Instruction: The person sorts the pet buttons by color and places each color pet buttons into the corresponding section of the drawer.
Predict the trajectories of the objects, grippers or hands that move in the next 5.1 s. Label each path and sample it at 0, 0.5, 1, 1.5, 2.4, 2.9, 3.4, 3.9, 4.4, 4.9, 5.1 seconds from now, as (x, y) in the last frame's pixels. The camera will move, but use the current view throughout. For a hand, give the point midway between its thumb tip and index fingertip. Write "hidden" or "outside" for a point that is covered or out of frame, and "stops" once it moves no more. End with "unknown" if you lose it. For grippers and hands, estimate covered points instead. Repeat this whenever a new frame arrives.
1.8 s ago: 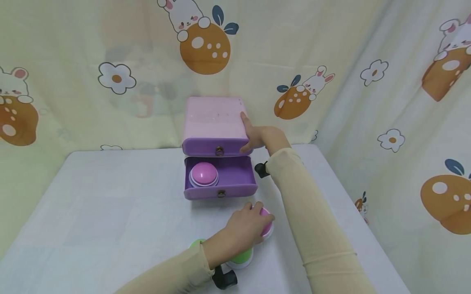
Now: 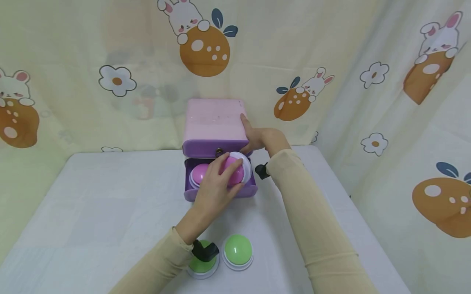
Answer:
left hand: (251, 172) (251, 171) (252, 173) (253, 178) (251, 177) (237, 165) (198, 173) (199, 180) (199, 177) stops

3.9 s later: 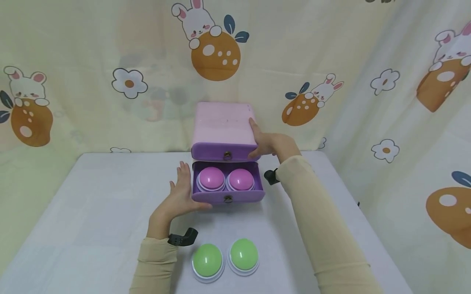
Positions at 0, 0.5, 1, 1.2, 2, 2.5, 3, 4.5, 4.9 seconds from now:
purple drawer: (227, 185) (228, 185) (227, 185) (227, 184) (227, 180) (227, 178) (226, 176) (225, 172) (225, 170)

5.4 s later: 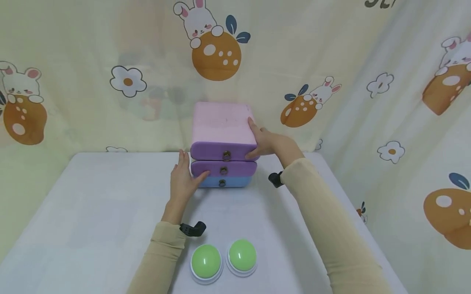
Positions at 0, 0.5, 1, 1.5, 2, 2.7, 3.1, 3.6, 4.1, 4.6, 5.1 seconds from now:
left hand: (206, 161) (206, 161) (197, 157) (210, 185) (230, 185) (231, 183) (230, 183) (230, 184) (230, 189) stops

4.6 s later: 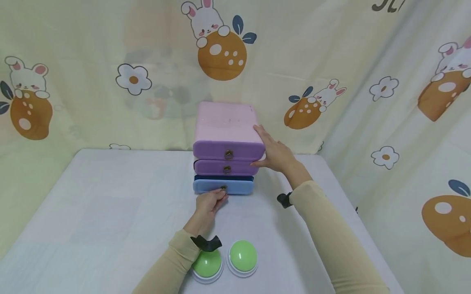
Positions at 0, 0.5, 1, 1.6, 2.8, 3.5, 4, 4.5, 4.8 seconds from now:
left hand: (233, 189) (233, 191) (234, 193) (235, 198) (205, 186) (221, 191) (219, 193) stops

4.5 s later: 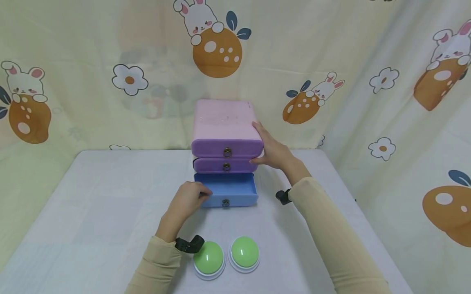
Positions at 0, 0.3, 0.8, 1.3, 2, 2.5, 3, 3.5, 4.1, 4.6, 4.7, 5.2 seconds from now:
green pet button: (209, 260) (209, 260) (209, 260) (209, 260) (211, 258) (211, 258) (211, 259) (210, 258) (214, 234) (220, 199) (219, 193) (220, 180)
left hand: (219, 194) (219, 194) (224, 202) (231, 258) (227, 267) (228, 268) (227, 268) (226, 266) (230, 237) (236, 203) (236, 195) (236, 182)

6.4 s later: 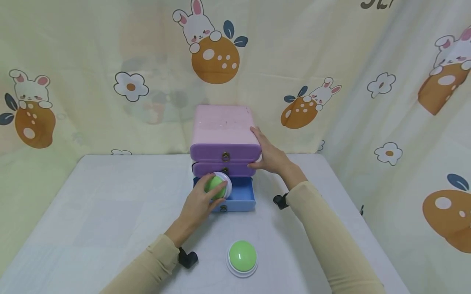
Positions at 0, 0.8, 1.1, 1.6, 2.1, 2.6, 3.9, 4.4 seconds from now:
green pet button: (218, 187) (218, 190) (217, 191) (214, 191) (211, 193) stops

